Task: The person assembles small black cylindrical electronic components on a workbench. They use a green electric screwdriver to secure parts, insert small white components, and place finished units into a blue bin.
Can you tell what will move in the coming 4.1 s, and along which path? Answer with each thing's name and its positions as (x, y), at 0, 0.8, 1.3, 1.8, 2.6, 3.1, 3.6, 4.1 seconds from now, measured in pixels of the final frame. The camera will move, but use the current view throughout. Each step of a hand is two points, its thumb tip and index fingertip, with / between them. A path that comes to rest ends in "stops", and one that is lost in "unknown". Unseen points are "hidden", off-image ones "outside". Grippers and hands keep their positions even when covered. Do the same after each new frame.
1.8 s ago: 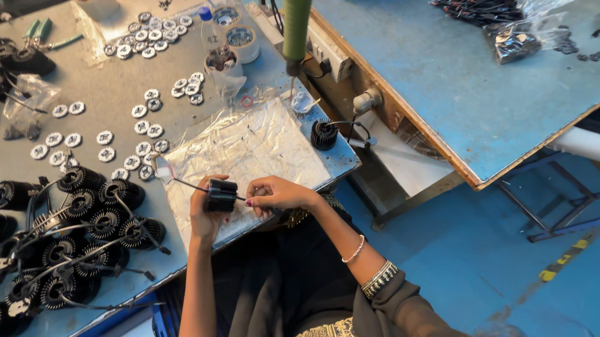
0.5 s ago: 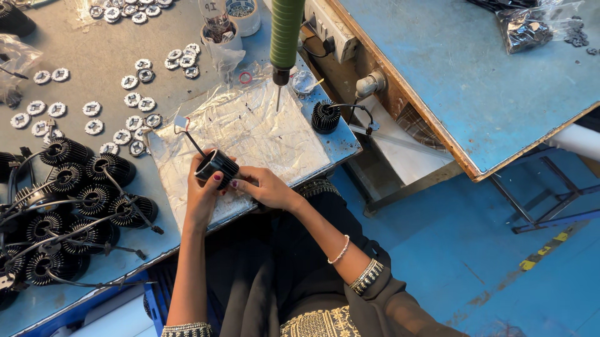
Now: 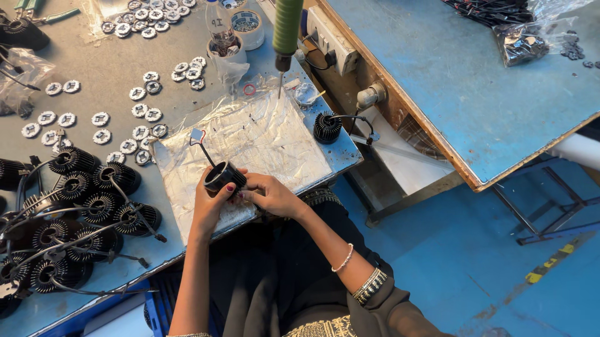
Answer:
black cable with square LED chip: (209, 158) (213, 157) (214, 157) (216, 157) (216, 156) (211, 159) (214, 158) (195, 159)
left hand: (233, 184)/(229, 173) (233, 182)/(229, 169) (235, 181)/(230, 169) (236, 182)/(230, 168) (237, 182)/(231, 167) (237, 182)/(231, 169) (235, 184)/(232, 171) (216, 178)/(221, 168)

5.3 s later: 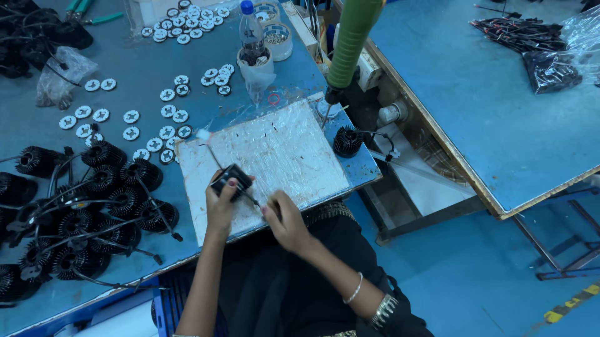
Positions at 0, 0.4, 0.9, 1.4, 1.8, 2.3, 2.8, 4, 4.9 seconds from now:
right hand: (265, 209)/(272, 213) (273, 230)/(267, 213) (276, 208)/(273, 195) (282, 225)/(279, 214) (284, 221)/(282, 211) (280, 231)/(278, 222) (400, 278)/(375, 273) (275, 198)/(275, 199) (248, 200)/(242, 202)

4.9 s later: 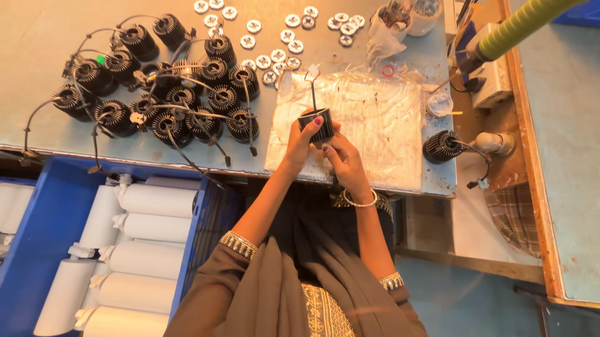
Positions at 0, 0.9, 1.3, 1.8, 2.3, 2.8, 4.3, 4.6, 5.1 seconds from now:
black finned cylindrical housing: (317, 126) (334, 171) (351, 183) (359, 201) (367, 209) (371, 211) (359, 170) stops
black cable with square LED chip: (314, 99) (320, 138) (339, 170) (347, 182) (360, 185) (360, 199) (360, 179) (358, 177) (352, 191)
left hand: (318, 120)/(326, 118) (326, 171)/(357, 149) (357, 208)/(370, 162) (360, 214)/(380, 176) (369, 224)/(391, 192) (382, 240)/(394, 195) (360, 197)/(372, 158) (356, 193)/(368, 154) (356, 180)/(360, 144)
right hand: (325, 148)/(318, 146) (343, 210)/(343, 208) (352, 212)/(350, 205) (358, 233)/(355, 228) (372, 238)/(367, 233) (366, 235)/(361, 232) (383, 185)/(381, 171) (365, 178)/(362, 173) (366, 161)/(369, 158)

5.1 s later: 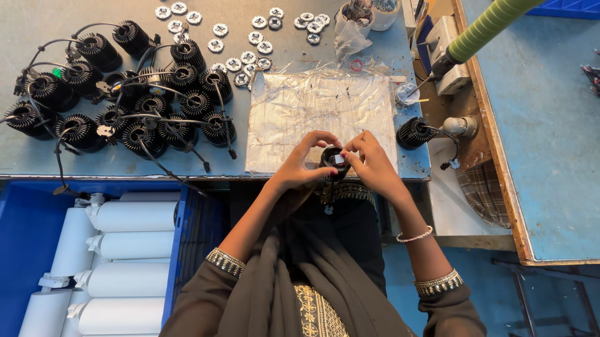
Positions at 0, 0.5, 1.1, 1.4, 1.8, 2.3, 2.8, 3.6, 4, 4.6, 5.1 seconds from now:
black finned cylindrical housing: (335, 163) (337, 169) (338, 147) (336, 144) stops
left hand: (335, 174)/(334, 139) (334, 166)/(336, 144) (332, 150)/(331, 134) (336, 144)/(335, 130) (335, 148)/(335, 132) (332, 145)/(332, 130) stops
right hand: (342, 155)/(344, 152) (343, 160)/(346, 155) (327, 165)/(341, 129) (338, 166)/(351, 131) (463, 106)/(464, 99) (433, 100)/(435, 96) (429, 96)/(424, 94) (438, 89)/(439, 88) (434, 93)/(433, 90) (432, 100)/(426, 101) (436, 101)/(431, 101)

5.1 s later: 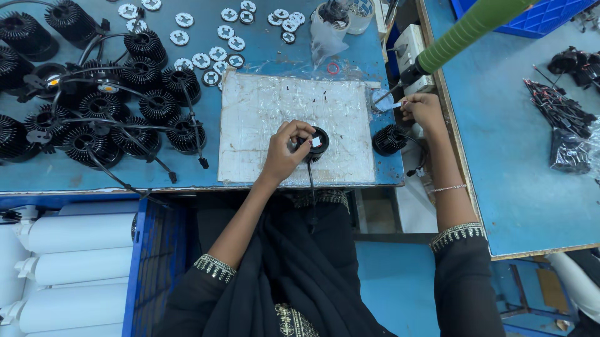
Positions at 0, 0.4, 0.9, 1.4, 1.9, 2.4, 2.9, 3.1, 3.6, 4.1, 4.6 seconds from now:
thin paste applicator stick: (392, 106) (402, 102) (422, 106) (333, 141) (331, 151) (318, 144) (315, 147) (317, 149) (321, 144) (321, 148) (327, 148)
right hand: (405, 103)/(400, 103) (418, 99)/(414, 99) (440, 109)/(435, 106) (351, 146)/(347, 139) (336, 158)/(335, 149) (326, 161)/(325, 151) (323, 166)/(320, 155) (326, 168)/(324, 157) (333, 160)/(331, 151) (321, 163)/(323, 156) (321, 164)/(325, 157)

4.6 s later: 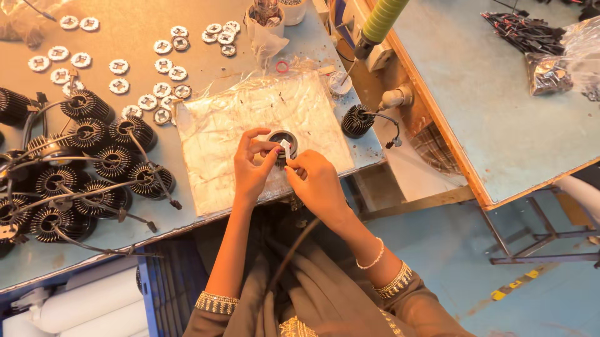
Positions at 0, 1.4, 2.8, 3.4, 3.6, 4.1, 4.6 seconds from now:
thin paste applicator stick: (287, 154) (292, 149) hidden (362, 83) (354, 89) (360, 87) (360, 87)
right hand: (287, 170)/(290, 162) (306, 151)/(303, 145) (363, 125)/(360, 123) (374, 78)/(372, 77) (366, 83)/(363, 80) (327, 145)/(327, 141) (288, 144)/(285, 140)

